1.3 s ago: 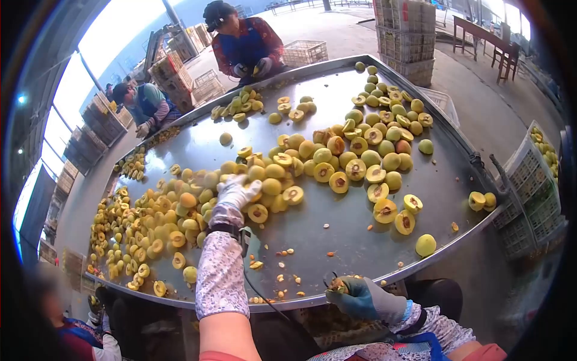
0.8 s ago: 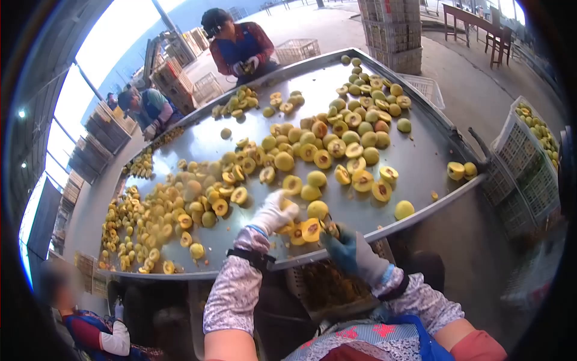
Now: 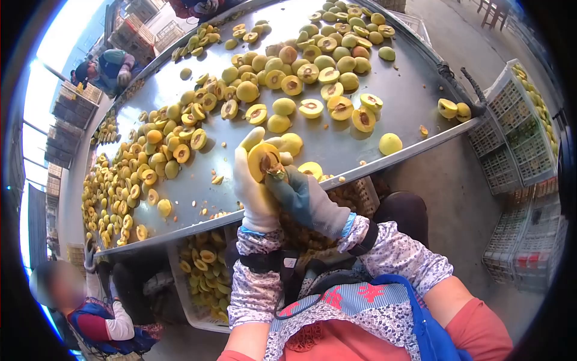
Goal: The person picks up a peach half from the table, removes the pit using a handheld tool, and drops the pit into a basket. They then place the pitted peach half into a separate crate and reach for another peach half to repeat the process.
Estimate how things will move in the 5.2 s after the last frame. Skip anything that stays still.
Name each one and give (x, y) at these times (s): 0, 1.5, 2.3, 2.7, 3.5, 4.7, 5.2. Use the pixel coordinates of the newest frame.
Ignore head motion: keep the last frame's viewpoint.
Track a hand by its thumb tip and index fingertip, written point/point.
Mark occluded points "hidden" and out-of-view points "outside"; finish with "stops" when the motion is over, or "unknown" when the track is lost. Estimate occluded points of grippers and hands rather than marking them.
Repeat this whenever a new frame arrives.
small metal pitting tool: (274, 170) (278, 220) (296, 205) (288, 171) (285, 182) (287, 189) (296, 205)
yellow peach half: (262, 161) (240, 184) hidden hidden hidden hidden hidden
yellow peach half: hidden (257, 151) (258, 144) (264, 148) (273, 169) (284, 172) (276, 186)
left hand: (238, 152)/(265, 137) (219, 163)/(235, 170) (265, 147)/(248, 138) (248, 144)/(256, 129) (244, 150)/(267, 145) (263, 153)/(287, 156) (251, 153)/(276, 172)
right hand: (270, 181)/(267, 182) (274, 228)/(282, 237) (303, 217)/(309, 211) (287, 185)/(286, 183) (278, 191)/(278, 188) (280, 192)/(277, 209) (280, 204)/(285, 227)

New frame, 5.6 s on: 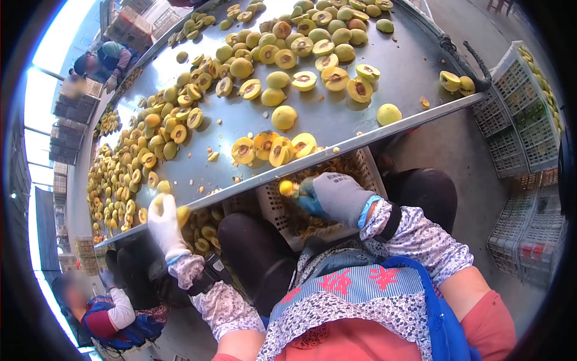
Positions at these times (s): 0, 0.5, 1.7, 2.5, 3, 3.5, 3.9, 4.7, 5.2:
small metal pitting tool: (297, 190) (292, 173) (271, 154) (274, 162) (271, 168) (268, 169) (279, 204) (295, 156) (280, 147)
yellow peach half: (243, 151) (245, 142) (257, 143) (262, 148) (264, 150) (271, 151) (224, 153) hidden hidden
yellow peach half: (265, 144) (265, 144) (265, 144) (265, 144) (265, 144) (265, 144) (265, 144) (276, 126) (267, 133)
left hand: (163, 190)/(164, 188) (254, 145)/(245, 135) (234, 131)/(252, 121) (234, 130)/(252, 133) (243, 130)/(262, 137) (250, 128)/(268, 147) (199, 137)/(209, 141) (272, 124)/(266, 114) (257, 136)/(255, 120)
right hand: (302, 203)/(309, 199) (291, 186)/(298, 183) (263, 161)/(264, 168) (268, 167)/(273, 167) (265, 174)/(264, 181) (266, 176)/(270, 196) (278, 208)/(289, 212) (293, 172)/(299, 170) (276, 158)/(282, 160)

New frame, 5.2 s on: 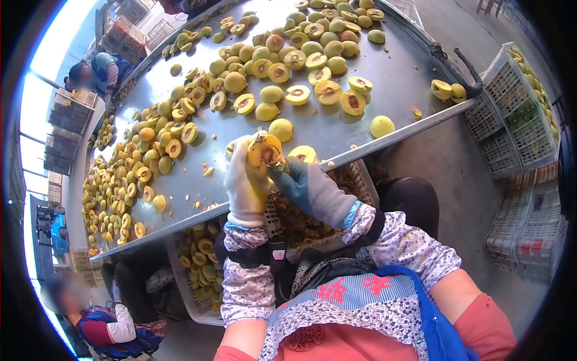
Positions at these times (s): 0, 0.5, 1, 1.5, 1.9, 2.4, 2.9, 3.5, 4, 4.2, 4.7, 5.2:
small metal pitting tool: (276, 162) (276, 175) (277, 166) (277, 172) (274, 175) (273, 179) (279, 186) (273, 185) hidden hidden hidden (298, 207)
yellow peach half: (264, 152) (267, 164) (269, 158) (268, 162) (268, 163) (268, 166) (270, 176) (265, 175) (273, 179) (258, 186) (224, 204) hidden
left hand: (253, 152)/(250, 137) (252, 145)/(268, 140) (245, 148)/(264, 130) (241, 149)/(259, 132) (235, 145)/(266, 134) (218, 149)/(265, 139) (233, 145)/(275, 151) (248, 150)/(272, 152) (250, 146)/(279, 165) (237, 150)/(272, 159) (214, 165)/(239, 172) (162, 220)/(158, 219)
right hand: (272, 174)/(278, 175) (273, 185)/(280, 185) (270, 175)/(268, 191) (271, 179)/(278, 179) (270, 185)/(275, 177) (273, 190)/(275, 180) (276, 197)/(281, 193) (272, 185)/(282, 217) (273, 196)/(286, 222) (270, 205)/(278, 220) (277, 225)/(275, 219) (297, 213)/(308, 211)

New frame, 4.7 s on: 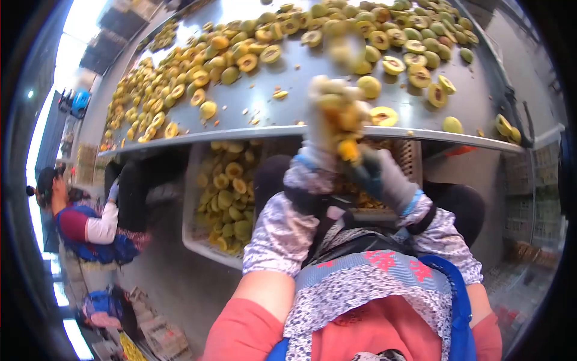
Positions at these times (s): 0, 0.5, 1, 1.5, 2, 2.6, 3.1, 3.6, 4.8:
small metal pitting tool: hidden (365, 160) (388, 156) (390, 111) (372, 108) (362, 118) (371, 117) (363, 124) (365, 117)
yellow peach half: hidden (359, 113) (360, 101) (384, 97) (362, 94) (363, 98) (367, 102) stops
left hand: (321, 79)/(345, 95) (221, 117)/(213, 117) (373, 114)/(358, 101) (377, 82)/(382, 85) (358, 84)/(358, 73) (348, 73)/(364, 79) (352, 75)/(367, 83) (361, 77)/(374, 90) (356, 75)/(375, 96)
right hand: (347, 165)/(345, 160) (363, 165)/(369, 169) (384, 161)/(388, 171) (381, 117)/(376, 120) (364, 114)/(363, 121) (359, 118)/(349, 131) (368, 116)/(354, 138) (357, 125)/(346, 139) (367, 123)/(366, 149)

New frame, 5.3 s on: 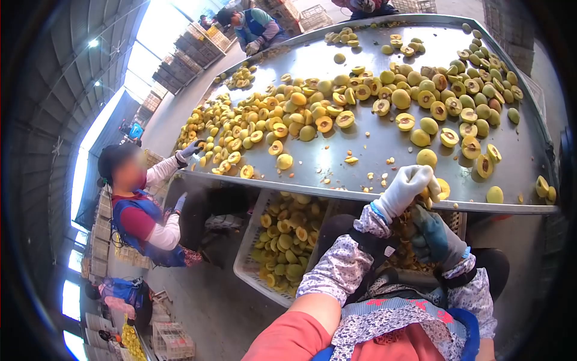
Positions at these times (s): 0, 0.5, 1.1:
small metal pitting tool: (419, 204) (410, 207) (419, 221)
left hand: (430, 166)/(435, 188) (410, 158)/(422, 176) (301, 171)/(294, 168)
right hand: (417, 206)/(417, 231) (407, 216)/(398, 215) (418, 228)/(419, 231)

